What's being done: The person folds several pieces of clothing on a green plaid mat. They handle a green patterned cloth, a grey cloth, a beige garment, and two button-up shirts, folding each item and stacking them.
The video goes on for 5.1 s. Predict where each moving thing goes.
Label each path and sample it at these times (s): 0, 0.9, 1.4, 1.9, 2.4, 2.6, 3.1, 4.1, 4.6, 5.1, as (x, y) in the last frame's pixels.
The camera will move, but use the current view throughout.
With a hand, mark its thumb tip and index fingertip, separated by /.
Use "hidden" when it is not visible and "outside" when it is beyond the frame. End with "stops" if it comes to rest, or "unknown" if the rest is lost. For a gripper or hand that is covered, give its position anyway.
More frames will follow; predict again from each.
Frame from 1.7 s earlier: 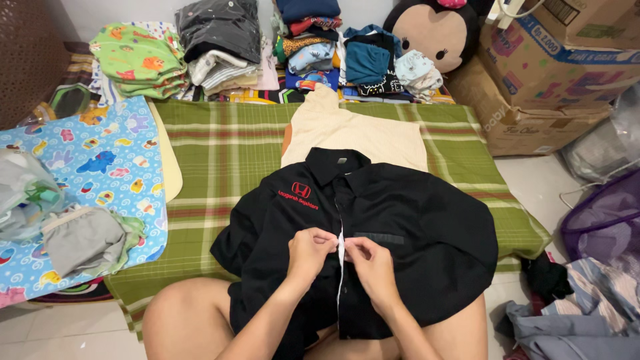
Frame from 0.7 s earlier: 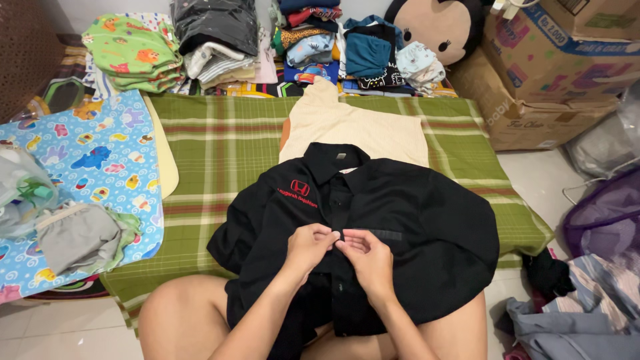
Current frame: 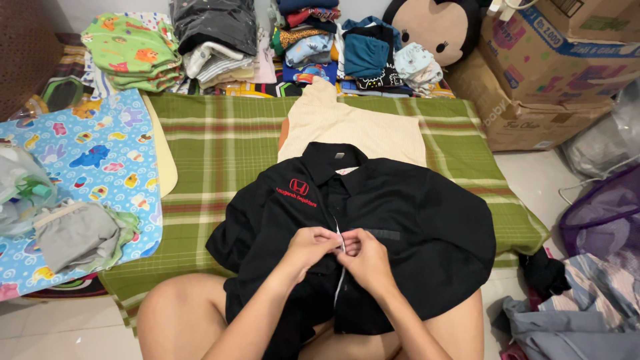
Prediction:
left hand: (338, 241)/(337, 240) (341, 235)/(338, 233) (352, 236)/(348, 234) (342, 236)/(342, 233) (335, 231)/(334, 229) (333, 232)/(332, 228) (335, 229)/(327, 223) (333, 240)/(331, 232) (342, 237)/(342, 232) (345, 222)/(340, 228)
right hand: (337, 251)/(342, 239) (350, 242)/(351, 239) (360, 243)/(359, 241) (357, 240)/(350, 240) (336, 238)/(345, 230) (337, 240)/(344, 219) (339, 240)/(337, 212) (342, 235)/(339, 230) (347, 228)/(352, 224) (347, 230)/(350, 226)

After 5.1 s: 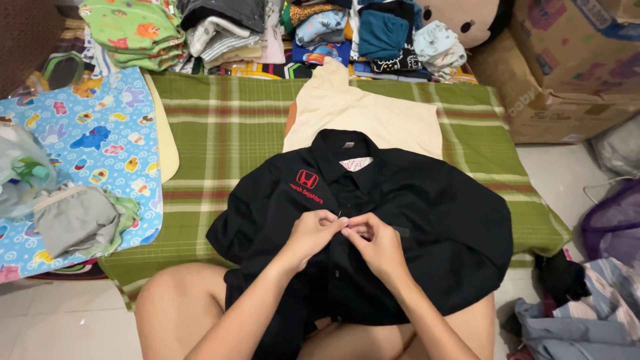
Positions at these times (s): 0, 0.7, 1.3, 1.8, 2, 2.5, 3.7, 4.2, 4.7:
black button-up shirt with red Honda logo: (352, 241) (353, 244) (355, 242) (351, 245) (346, 249) (351, 186) (354, 194) stops
left hand: (345, 221)/(340, 227) (343, 226)/(343, 231) (347, 229)/(349, 234) (304, 179)/(296, 167) (294, 174)/(282, 165) (321, 152)/(325, 155) (343, 199)/(341, 201) (346, 214)/(341, 210) (340, 217)/(325, 205)
right hand: (346, 230)/(350, 226) (345, 233)/(352, 227) (355, 231)/(356, 226) (405, 172)/(417, 147) (412, 178)/(418, 172) (376, 138)/(383, 137) (353, 207)/(350, 205) (348, 212)/(349, 207) (347, 219)/(345, 206)

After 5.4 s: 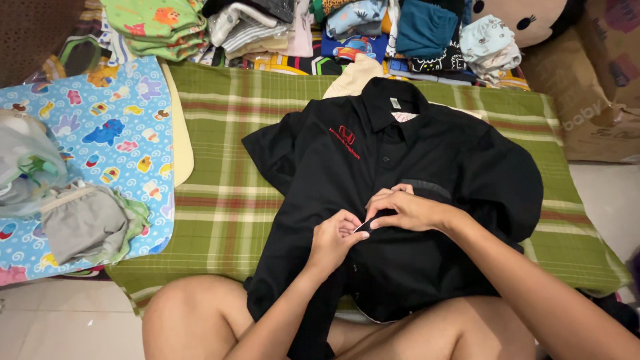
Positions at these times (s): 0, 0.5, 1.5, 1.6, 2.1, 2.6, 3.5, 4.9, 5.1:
black button-up shirt with red Honda logo: (378, 208) (379, 209) (380, 212) (381, 214) (389, 222) (387, 219) (387, 220) (384, 225) (382, 225)
left hand: (367, 235)/(359, 227) (367, 236)/(361, 229) (351, 223)/(346, 221) (348, 247)/(345, 246) (333, 276)/(344, 260) (364, 262)/(359, 262) (363, 265)/(362, 264) (360, 269)/(354, 255) (356, 278)/(352, 263)
right hand: (374, 230)/(372, 227) (374, 232)/(372, 232) (374, 237)/(378, 231) (362, 256)/(374, 254) (384, 276)/(389, 268) (378, 273)/(375, 269) (382, 269)/(379, 263) (362, 276)/(356, 247) (362, 280)/(361, 260)

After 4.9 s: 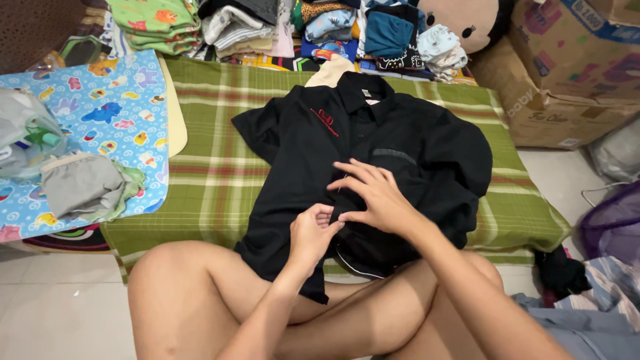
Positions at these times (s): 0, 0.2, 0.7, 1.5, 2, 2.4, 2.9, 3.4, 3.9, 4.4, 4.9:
left hand: (342, 224)/(336, 213) (339, 231)/(335, 220) (330, 215)/(327, 210) (344, 200)/(342, 196) (345, 191)/(340, 189) (357, 196)/(347, 192) (358, 201)/(350, 196) (333, 172)/(334, 171) (324, 212)/(321, 208) (328, 210)/(323, 206) (334, 207)/(332, 207)
right hand: (344, 222)/(337, 198) (344, 229)/(342, 212) (342, 216)/(345, 208) (350, 203)/(353, 192) (354, 194)/(351, 195) (357, 191)/(353, 195) (359, 191)/(355, 191) (327, 223)/(343, 217) (329, 205)/(347, 208) (332, 200)/(350, 200) (345, 204)/(357, 197)

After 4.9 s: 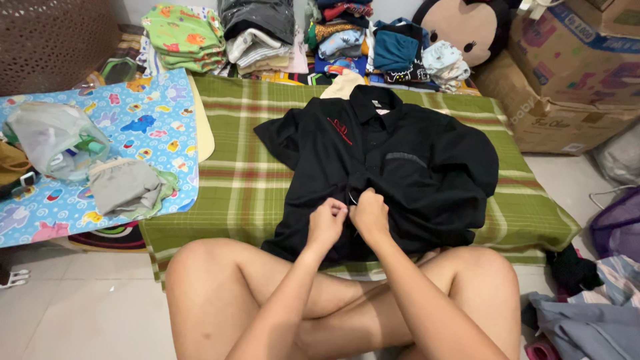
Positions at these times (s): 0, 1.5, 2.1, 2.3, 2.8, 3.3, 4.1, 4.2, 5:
left hand: (345, 208)/(343, 208) (358, 228)/(356, 227) (355, 219)/(350, 212) (350, 221)/(346, 213) (348, 225)/(347, 219) (347, 219)/(342, 215) (356, 212)/(358, 213) (358, 210)/(362, 211) (304, 101)/(302, 97)
right hand: (355, 206)/(366, 199) (374, 239)/(369, 233) (361, 219)/(358, 202) (356, 221)/(358, 208) (356, 220)/(359, 210) (358, 214)/(353, 210) (359, 218)/(360, 207) (363, 215)/(361, 212) (430, 125)/(435, 110)

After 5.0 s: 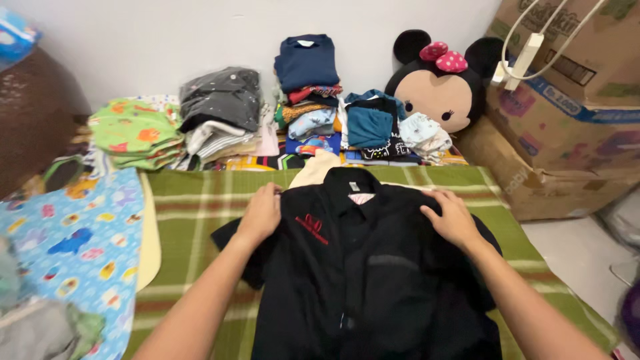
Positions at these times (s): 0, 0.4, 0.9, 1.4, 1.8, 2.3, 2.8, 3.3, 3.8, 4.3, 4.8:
black button-up shirt with red Honda logo: (358, 285) (363, 280) (509, 251) (460, 223) (338, 261) (316, 260) (327, 279) (336, 273) (335, 251) (338, 239) (381, 247)
left hand: (280, 194)/(277, 189) (278, 212)/(275, 213) (352, 64)/(345, 61) (250, 251)/(266, 263) (214, 355)/(186, 321) (160, 251)/(164, 256) (212, 343)/(209, 338) (227, 213)/(219, 203) (231, 182)/(219, 178) (311, 221)/(308, 200) (482, 318)/(487, 301)
right hand: (423, 208)/(426, 191) (450, 216)/(458, 204) outside outside (336, 214)/(328, 186) (493, 254)/(493, 257) (495, 296)/(497, 313) (430, 206)/(436, 190) (424, 156)/(429, 152) (395, 212)/(404, 192) outside

